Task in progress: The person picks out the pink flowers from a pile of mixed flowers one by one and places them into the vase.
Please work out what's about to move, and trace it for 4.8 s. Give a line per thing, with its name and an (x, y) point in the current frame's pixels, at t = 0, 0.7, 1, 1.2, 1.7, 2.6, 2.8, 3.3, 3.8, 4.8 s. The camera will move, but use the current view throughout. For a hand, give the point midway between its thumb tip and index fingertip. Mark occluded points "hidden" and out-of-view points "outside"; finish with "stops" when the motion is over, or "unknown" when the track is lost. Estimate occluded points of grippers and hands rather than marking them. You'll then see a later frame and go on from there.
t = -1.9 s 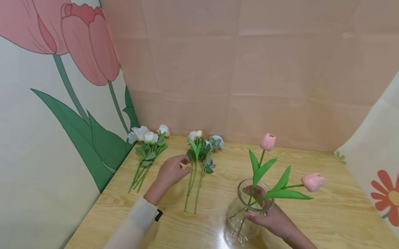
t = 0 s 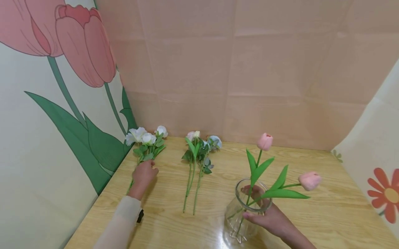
small white rose: (155, 145) (155, 145) (155, 145) (155, 145) (155, 146) (154, 146) (155, 145) (160, 143) (165, 141) (174, 148)
left hand: (166, 167) (158, 169) (157, 171) (156, 172) (155, 172) (156, 169) (157, 168) (161, 166) (168, 166) (178, 171)

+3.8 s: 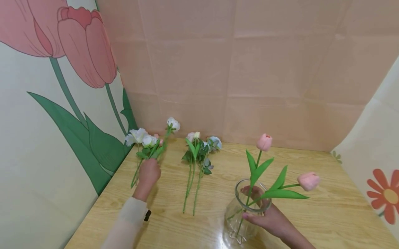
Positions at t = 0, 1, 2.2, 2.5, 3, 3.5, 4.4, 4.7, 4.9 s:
small white rose: (165, 142) (174, 149) (178, 155) stops
left hand: (168, 167) (178, 172) (180, 179) (181, 179) (184, 182) (181, 178) (166, 171) (159, 170) (156, 170)

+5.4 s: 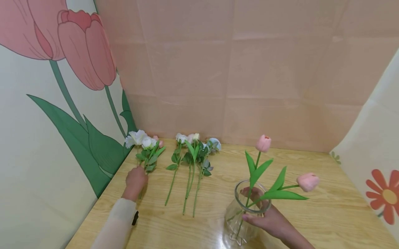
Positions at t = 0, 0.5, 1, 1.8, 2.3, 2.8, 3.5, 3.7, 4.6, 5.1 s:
leafy white rose: (146, 158) (146, 158) (148, 151) (170, 146) (181, 150) (183, 153) stops
left hand: (154, 177) (153, 178) (155, 172) (176, 167) (185, 170) (188, 173) (189, 175) (185, 171) (162, 168) (153, 168)

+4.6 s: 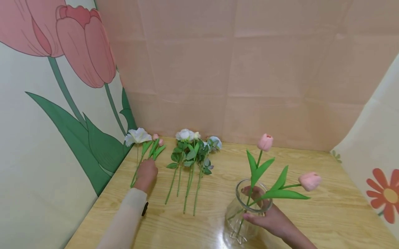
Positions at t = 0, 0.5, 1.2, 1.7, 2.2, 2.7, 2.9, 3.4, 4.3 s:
large white open flower: (138, 142) (138, 142) (138, 142) (138, 141) (137, 139) (142, 135) (146, 133) (156, 130) (184, 133)
left hand: (163, 167) (153, 167) (149, 167) (148, 170) (149, 167) (152, 164) (155, 163) (164, 163) (189, 165)

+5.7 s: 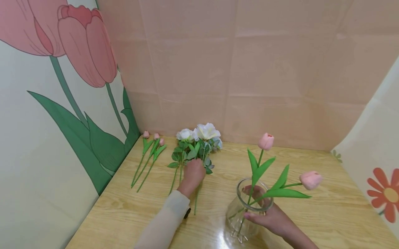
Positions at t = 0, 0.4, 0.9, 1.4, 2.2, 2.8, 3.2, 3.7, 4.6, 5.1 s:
left hand: (211, 170) (210, 169) (205, 166) (191, 161) (169, 159) (158, 161) (154, 162) (152, 165) unknown

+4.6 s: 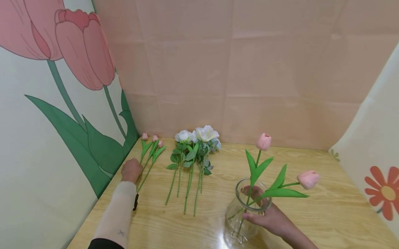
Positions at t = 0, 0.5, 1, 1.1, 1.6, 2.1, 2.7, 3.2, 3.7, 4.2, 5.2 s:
pink tulip: (143, 152) (144, 152) (142, 152) (142, 152) (143, 148) (143, 147) (153, 138) (162, 134) (169, 133) (179, 132) (195, 133)

